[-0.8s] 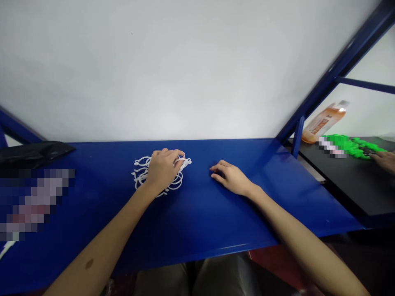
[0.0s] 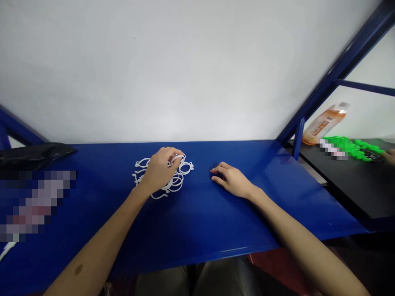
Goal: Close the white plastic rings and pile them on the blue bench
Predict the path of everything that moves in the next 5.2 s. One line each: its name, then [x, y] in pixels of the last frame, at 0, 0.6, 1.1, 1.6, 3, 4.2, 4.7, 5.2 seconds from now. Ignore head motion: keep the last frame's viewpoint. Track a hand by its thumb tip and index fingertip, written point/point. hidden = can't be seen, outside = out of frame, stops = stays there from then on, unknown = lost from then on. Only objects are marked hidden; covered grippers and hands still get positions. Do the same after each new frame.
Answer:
white plastic ring: [178, 160] [201, 173] [203, 177] [210, 176] [234, 168] hidden [233, 168] [233, 168]
white plastic ring: hidden hidden hidden hidden [200, 172] [213, 170] [210, 176] [203, 184]
left hand: [180, 156]/[183, 157] [202, 173]/[206, 167] [209, 182]/[210, 172] [207, 173]/[206, 173] [194, 169]/[194, 172] [193, 172]/[195, 170] [205, 177]/[207, 177] [195, 173]/[203, 167]
right hand: [214, 177]/[211, 173] [210, 179]/[210, 175] [212, 175]/[209, 170] [213, 172]/[210, 171] [236, 163]/[232, 165] [217, 165]/[217, 169] [212, 172]/[209, 164] [208, 181]/[209, 187]

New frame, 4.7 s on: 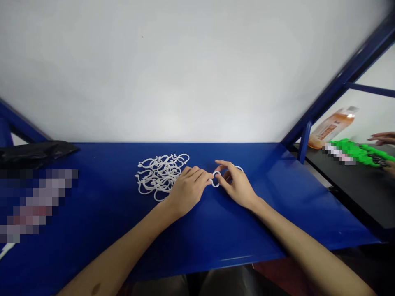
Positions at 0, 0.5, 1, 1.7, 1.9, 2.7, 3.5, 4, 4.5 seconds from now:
white plastic ring: [216, 179] [209, 188] [232, 165] stops
white plastic ring: hidden hidden hidden [206, 193] [205, 192] [215, 185] [217, 184] [226, 163] [226, 163]
left hand: [210, 180]/[212, 180] [199, 176]/[208, 169] [204, 185]/[207, 178] [204, 185]/[202, 185] [199, 180]/[201, 183] [208, 187]/[209, 185] [204, 179]/[206, 170] [179, 164]/[179, 162] [211, 183]/[212, 183]
right hand: [217, 175]/[214, 166] [213, 185]/[213, 191] [233, 160]/[228, 158] [214, 180]/[213, 178] [209, 194]/[209, 185] [216, 178]/[212, 177] [216, 179]/[211, 181] [236, 159]/[234, 158] [217, 174]/[214, 173]

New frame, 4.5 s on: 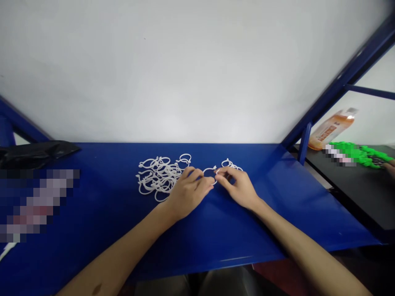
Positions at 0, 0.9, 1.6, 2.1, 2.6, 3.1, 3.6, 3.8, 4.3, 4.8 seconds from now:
white plastic ring: [209, 173] [215, 191] [217, 185] [217, 184] [234, 162] [232, 161] [232, 161] [232, 161] [232, 161] hidden
white plastic ring: [183, 163] [183, 163] [183, 163] [183, 163] [192, 171] [204, 174] [212, 176] [216, 184] [213, 194] [235, 165]
white plastic ring: [186, 158] [186, 158] [186, 158] [186, 158] [194, 169] [207, 171] stops
left hand: [212, 183]/[213, 183] [208, 186]/[211, 181] [208, 180]/[210, 177] [205, 178]/[204, 168] [199, 181]/[203, 181] [202, 179]/[205, 185] [214, 187]/[214, 189] [211, 181]/[215, 174] [205, 181]/[209, 185] [200, 184]/[206, 177]
right hand: [217, 174]/[215, 174] [215, 186]/[213, 186] [217, 179]/[214, 182] [217, 178]/[214, 180] [236, 161]/[233, 159] [238, 160]/[234, 160] [217, 174]/[213, 173] [217, 177]/[211, 178] [215, 188]/[206, 188] [236, 162]/[235, 160]

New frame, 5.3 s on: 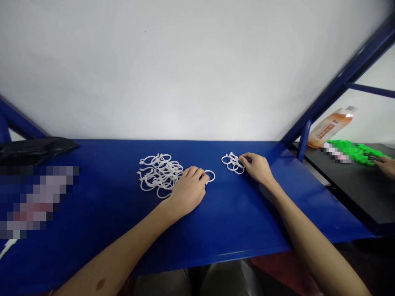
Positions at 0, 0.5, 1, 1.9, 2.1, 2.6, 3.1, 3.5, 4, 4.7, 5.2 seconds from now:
white plastic ring: [209, 176] [208, 176] [218, 177] [214, 175] [214, 182] [213, 186] [236, 159] [236, 159] hidden hidden hidden
white plastic ring: hidden hidden hidden hidden hidden hidden hidden [178, 167] [195, 178] [212, 177] [213, 188]
left hand: [204, 184]/[207, 182] [210, 184]/[208, 182] [214, 180]/[215, 182] [209, 168]/[207, 175] [213, 175]/[209, 169] [213, 176]/[208, 175] [179, 155]/[175, 164] [181, 163]/[186, 165] [199, 171]/[198, 172] [208, 176]/[208, 177] [210, 177]/[211, 180]
right hand: [242, 158]/[239, 159] [245, 155]/[242, 156] [219, 177]/[212, 175] [221, 175]/[214, 163] [219, 177]/[210, 173] [217, 180]/[206, 178] [239, 155]/[235, 155] [240, 152]/[237, 153] [216, 174]/[213, 169] [217, 176]/[210, 169] [213, 183]/[210, 184]

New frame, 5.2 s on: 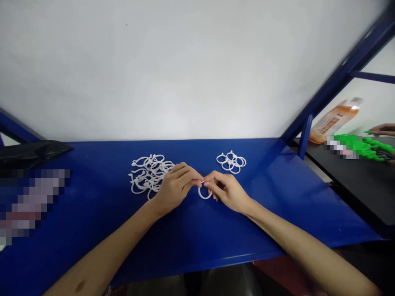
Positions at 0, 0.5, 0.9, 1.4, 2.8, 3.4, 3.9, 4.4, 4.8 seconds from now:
white plastic ring: [206, 190] [210, 181] [236, 155] [234, 158] hidden hidden hidden hidden hidden
white plastic ring: hidden hidden [182, 181] [193, 182] [232, 155] [232, 157] hidden hidden hidden
white plastic ring: hidden hidden hidden hidden hidden [185, 171] [196, 177] [204, 171] [200, 180]
left hand: [201, 179]/[202, 181] [200, 180]/[197, 174] [177, 178]/[183, 174] [192, 174]/[194, 176] [181, 170]/[175, 168] [188, 172]/[190, 171] [196, 170]/[196, 167] [194, 169]/[198, 164] [196, 171]/[198, 171]
right hand: [205, 184]/[202, 185] [212, 176]/[207, 176] [240, 150]/[237, 148] [238, 149]/[236, 146] [235, 150]/[234, 149] [237, 149]/[235, 152] [203, 182]/[200, 175] [207, 181]/[208, 181] [203, 189]/[200, 175]

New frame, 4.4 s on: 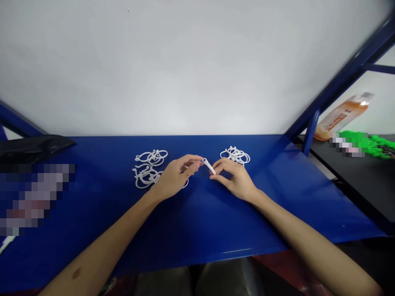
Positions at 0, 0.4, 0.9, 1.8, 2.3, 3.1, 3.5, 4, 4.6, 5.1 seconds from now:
white plastic ring: [209, 166] [205, 175] [210, 179] [234, 155] [235, 156] hidden hidden hidden hidden hidden
tangled pair of white plastic rings: hidden hidden hidden [186, 165] [191, 168] [209, 171] [209, 166] [206, 168] stops
left hand: [199, 164]/[203, 160] [201, 167]/[203, 167] [205, 172]/[204, 174] [190, 171]/[184, 162] [186, 171]/[188, 168] [207, 179]/[207, 176] [119, 160]/[106, 150] [129, 167]/[123, 160] [198, 170]/[199, 167] [191, 168]/[198, 154]
right hand: [212, 177]/[213, 177] [208, 184]/[205, 170] [211, 174]/[206, 171] [234, 156]/[230, 156] [236, 155]/[233, 155] [211, 175]/[208, 168] [221, 161]/[218, 158] [218, 164]/[216, 160] [217, 167]/[212, 164] [215, 170]/[211, 166]

